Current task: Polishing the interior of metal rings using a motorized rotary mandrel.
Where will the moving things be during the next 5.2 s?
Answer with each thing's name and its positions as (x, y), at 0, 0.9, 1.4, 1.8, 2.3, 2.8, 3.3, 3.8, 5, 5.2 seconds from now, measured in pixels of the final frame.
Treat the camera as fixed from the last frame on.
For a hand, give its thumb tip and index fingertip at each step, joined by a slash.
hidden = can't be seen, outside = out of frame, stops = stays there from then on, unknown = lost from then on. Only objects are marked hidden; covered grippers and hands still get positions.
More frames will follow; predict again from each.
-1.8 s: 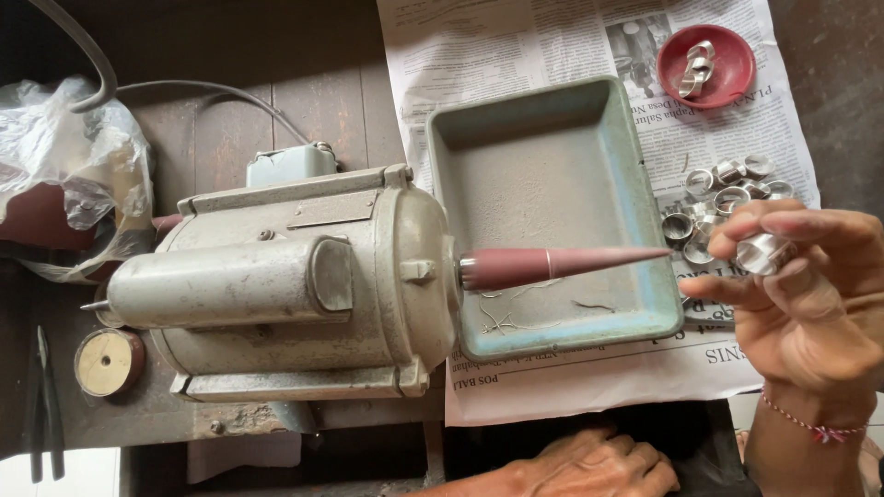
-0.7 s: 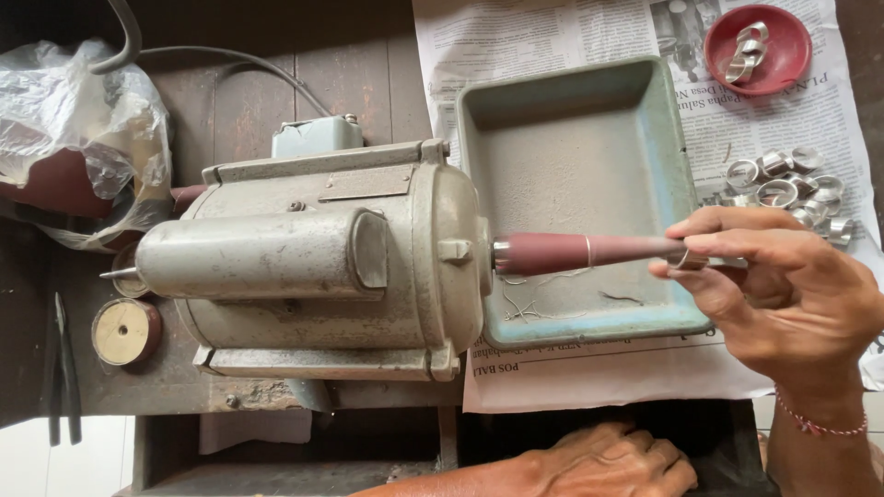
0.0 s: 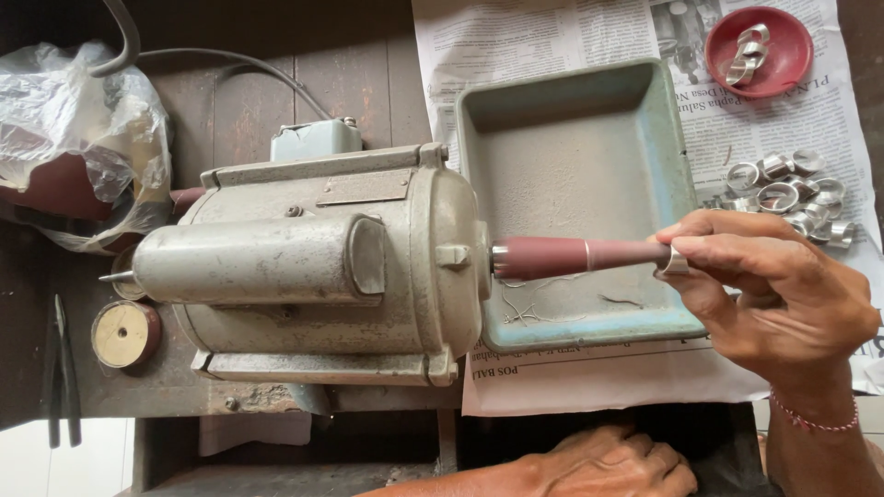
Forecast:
silver metal ring: (673, 260) (673, 254) (691, 264) (723, 255) (708, 254) (706, 250) (700, 255) (692, 249) (688, 257) (681, 256)
left hand: (667, 475)/(662, 477) (670, 479)/(664, 476) (665, 470)/(660, 474) (668, 476)/(663, 472) (664, 472)/(663, 471) (667, 472)/(662, 474) (666, 473)/(660, 472) outside/(724, 483) (697, 284)/(696, 270) (695, 281)/(687, 275)
right hand: (661, 263)/(697, 247) (673, 254)/(697, 243) (688, 269)/(702, 245) (716, 276)/(737, 241) (702, 264)/(721, 245) (694, 255)/(710, 230) (692, 267)/(722, 256) (680, 256)/(726, 240) (679, 273)/(734, 262) (676, 271)/(718, 254)

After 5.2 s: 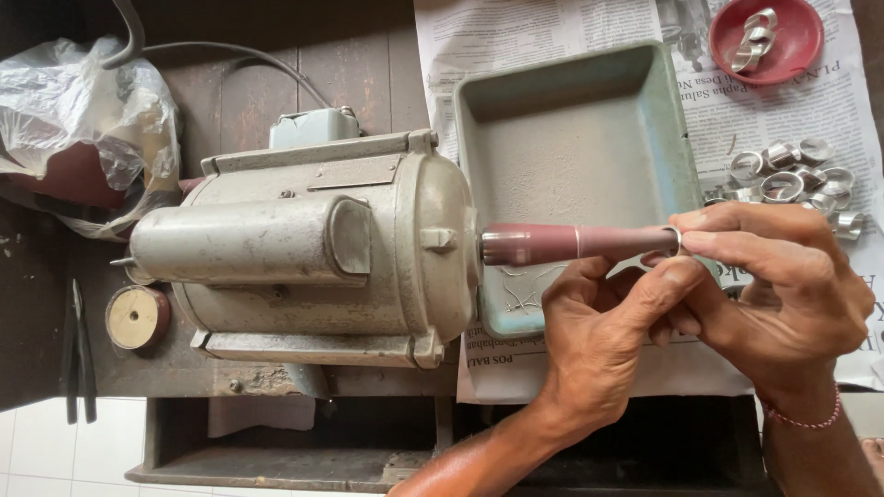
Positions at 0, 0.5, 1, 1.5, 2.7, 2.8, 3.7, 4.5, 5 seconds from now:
silver metal ring: (673, 242) (683, 244) (695, 242) (690, 246) (692, 237) (692, 236) (695, 238) (686, 237) (680, 236)
left hand: (685, 266)/(679, 261) (683, 282)/(676, 248) (666, 290)/(679, 242) (658, 299)/(674, 261) (651, 300)/(672, 246) (653, 299)/(672, 247) (685, 266)/(690, 261) (652, 274)/(673, 249) (661, 273)/(672, 246)
right hand: (667, 257)/(710, 240) (673, 282)/(721, 235) (680, 238)/(699, 251) (690, 255)/(719, 230) (684, 247)/(714, 243) (682, 246)/(712, 243) (678, 255)/(714, 262) (681, 254)/(715, 255) (682, 234)/(713, 235)

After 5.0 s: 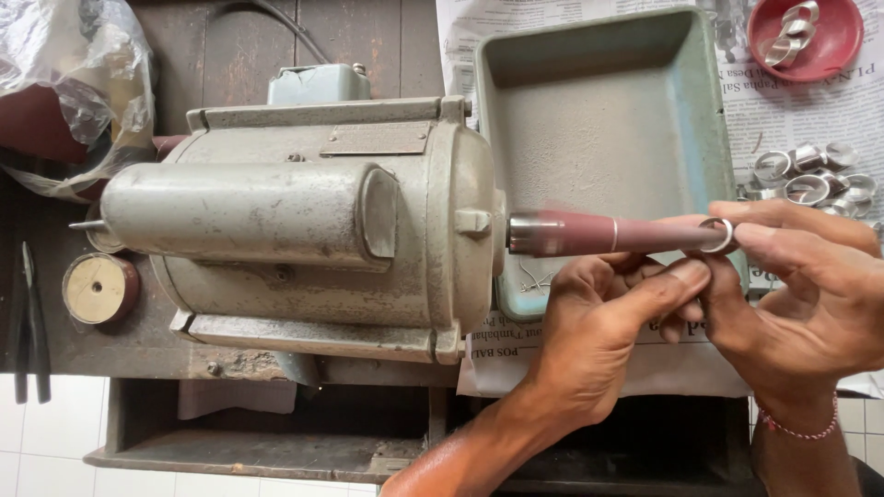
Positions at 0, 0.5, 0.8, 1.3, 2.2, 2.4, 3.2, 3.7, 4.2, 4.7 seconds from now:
silver metal ring: (716, 235) (726, 243) (716, 242) (709, 236) (742, 248) (756, 252) (745, 285) (762, 247) (738, 242) (727, 242)
left hand: (700, 273)/(709, 245) (706, 264)/(719, 256) (693, 264)/(708, 242) (689, 267)/(701, 242) (732, 294)/(741, 254) (732, 295)/(746, 252) (734, 292)/(731, 285) (696, 279)/(714, 257) (695, 279)/(712, 264) (689, 280)/(709, 249)
right hand: (713, 233)/(748, 236) (736, 253)/(752, 247) (719, 253)/(754, 245) (714, 235)/(730, 244) (745, 252)/(774, 254) (758, 258)/(814, 255) (757, 304)/(769, 289) (747, 260)/(765, 234) (720, 264)/(751, 217) (707, 263)/(747, 221)

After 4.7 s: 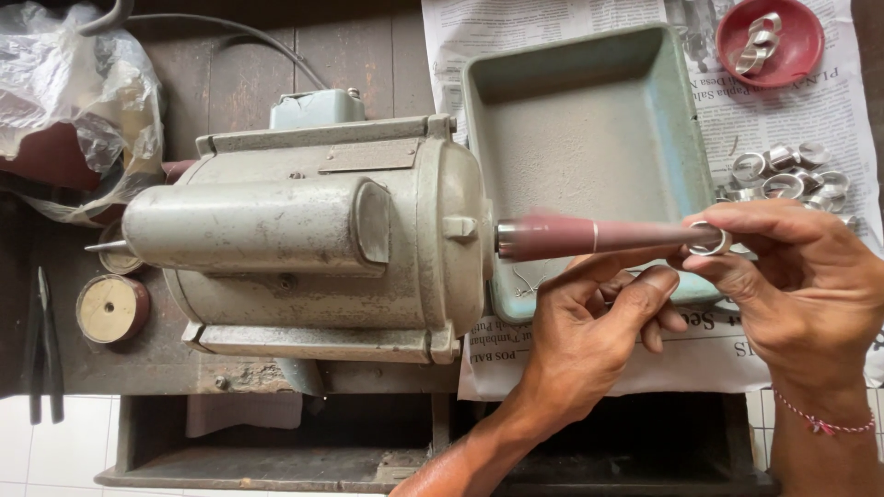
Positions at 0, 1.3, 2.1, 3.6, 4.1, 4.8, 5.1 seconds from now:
left hand: (670, 275)/(687, 245) (657, 271)/(678, 240) (669, 268)/(685, 254) (676, 256)/(691, 265) (694, 256)/(702, 262) (700, 259)/(705, 275) (686, 258)/(696, 240)
right hand: (689, 260)/(724, 218) (690, 240)/(730, 232) (704, 245)/(742, 237) (708, 244)/(740, 244) (710, 233)/(729, 244) (704, 241)/(728, 255) (713, 255)/(720, 255)

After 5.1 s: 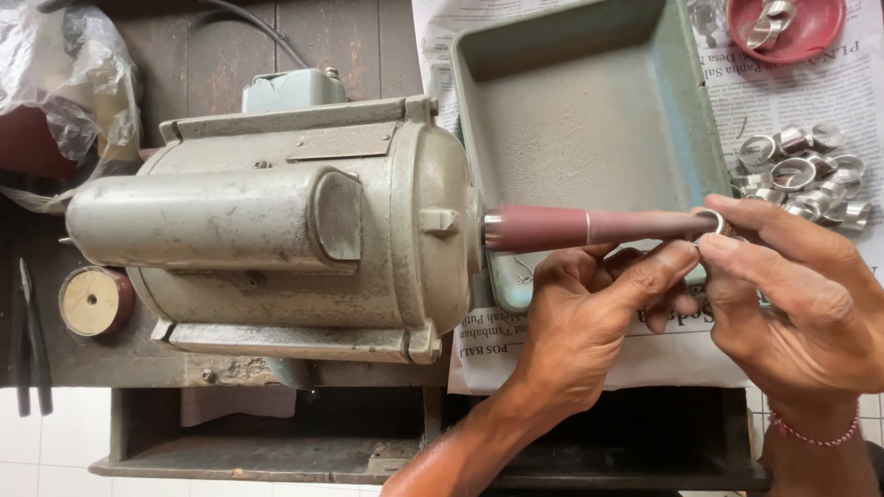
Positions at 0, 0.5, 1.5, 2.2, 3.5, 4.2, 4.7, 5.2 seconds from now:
silver metal ring: (706, 226) (704, 226) (686, 229) (690, 236) (696, 230) (689, 224) stops
left hand: (687, 252)/(699, 231) (669, 253)/(687, 237) (669, 251)/(686, 235) (672, 257)/(686, 254) (670, 255)/(688, 238) (668, 248)/(685, 238) stops
right hand: (717, 247)/(723, 249) (705, 233)/(715, 230) (702, 250)/(718, 238) (700, 234)/(718, 232) (696, 240)/(718, 238) (689, 216)/(693, 231) (684, 219)/(713, 220) (679, 218)/(729, 215)

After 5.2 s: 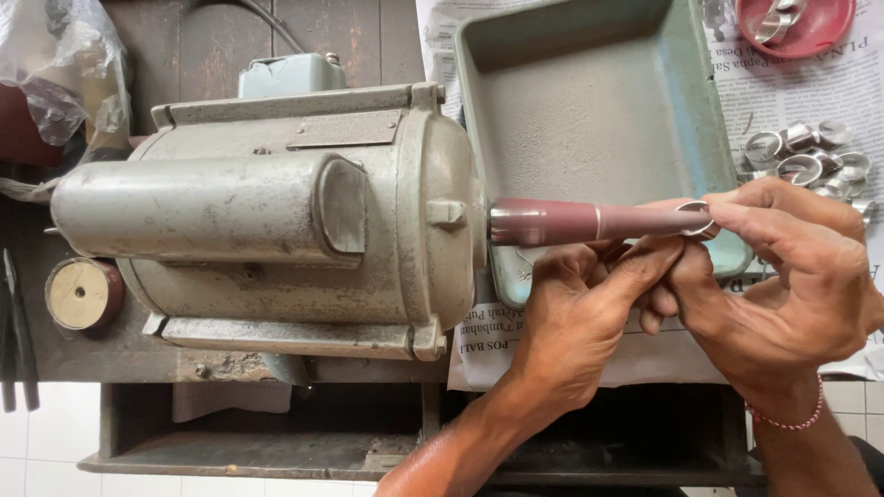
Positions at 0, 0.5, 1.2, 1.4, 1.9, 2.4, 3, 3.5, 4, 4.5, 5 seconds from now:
silver metal ring: (695, 218) (698, 220) (715, 227) (726, 228) (734, 243) (721, 249) (798, 135) hidden hidden hidden hidden
silver metal ring: hidden hidden hidden hidden hidden hidden (784, 24) (784, 19) (797, 20) (818, 131) (780, 174)
left hand: (677, 244)/(692, 239) (681, 245)/(695, 241) (694, 250)/(710, 231) (694, 253)/(712, 224) (700, 276)/(716, 243) (710, 292)/(720, 261) (724, 332)/(733, 316) (721, 342)/(730, 328) (713, 341)/(725, 330) (688, 343)/(716, 330) (714, 342)/(719, 332)
right hand: (688, 215)/(741, 212) (692, 220)/(706, 232) (710, 223)/(750, 234) (725, 226)/(764, 238) (739, 242)/(782, 250) (730, 256)/(738, 237) (850, 153)/(802, 103) (785, 44)/(816, 36) (830, 22)/(827, 3) (824, 120)/(832, 123) (770, 190)/(785, 154)

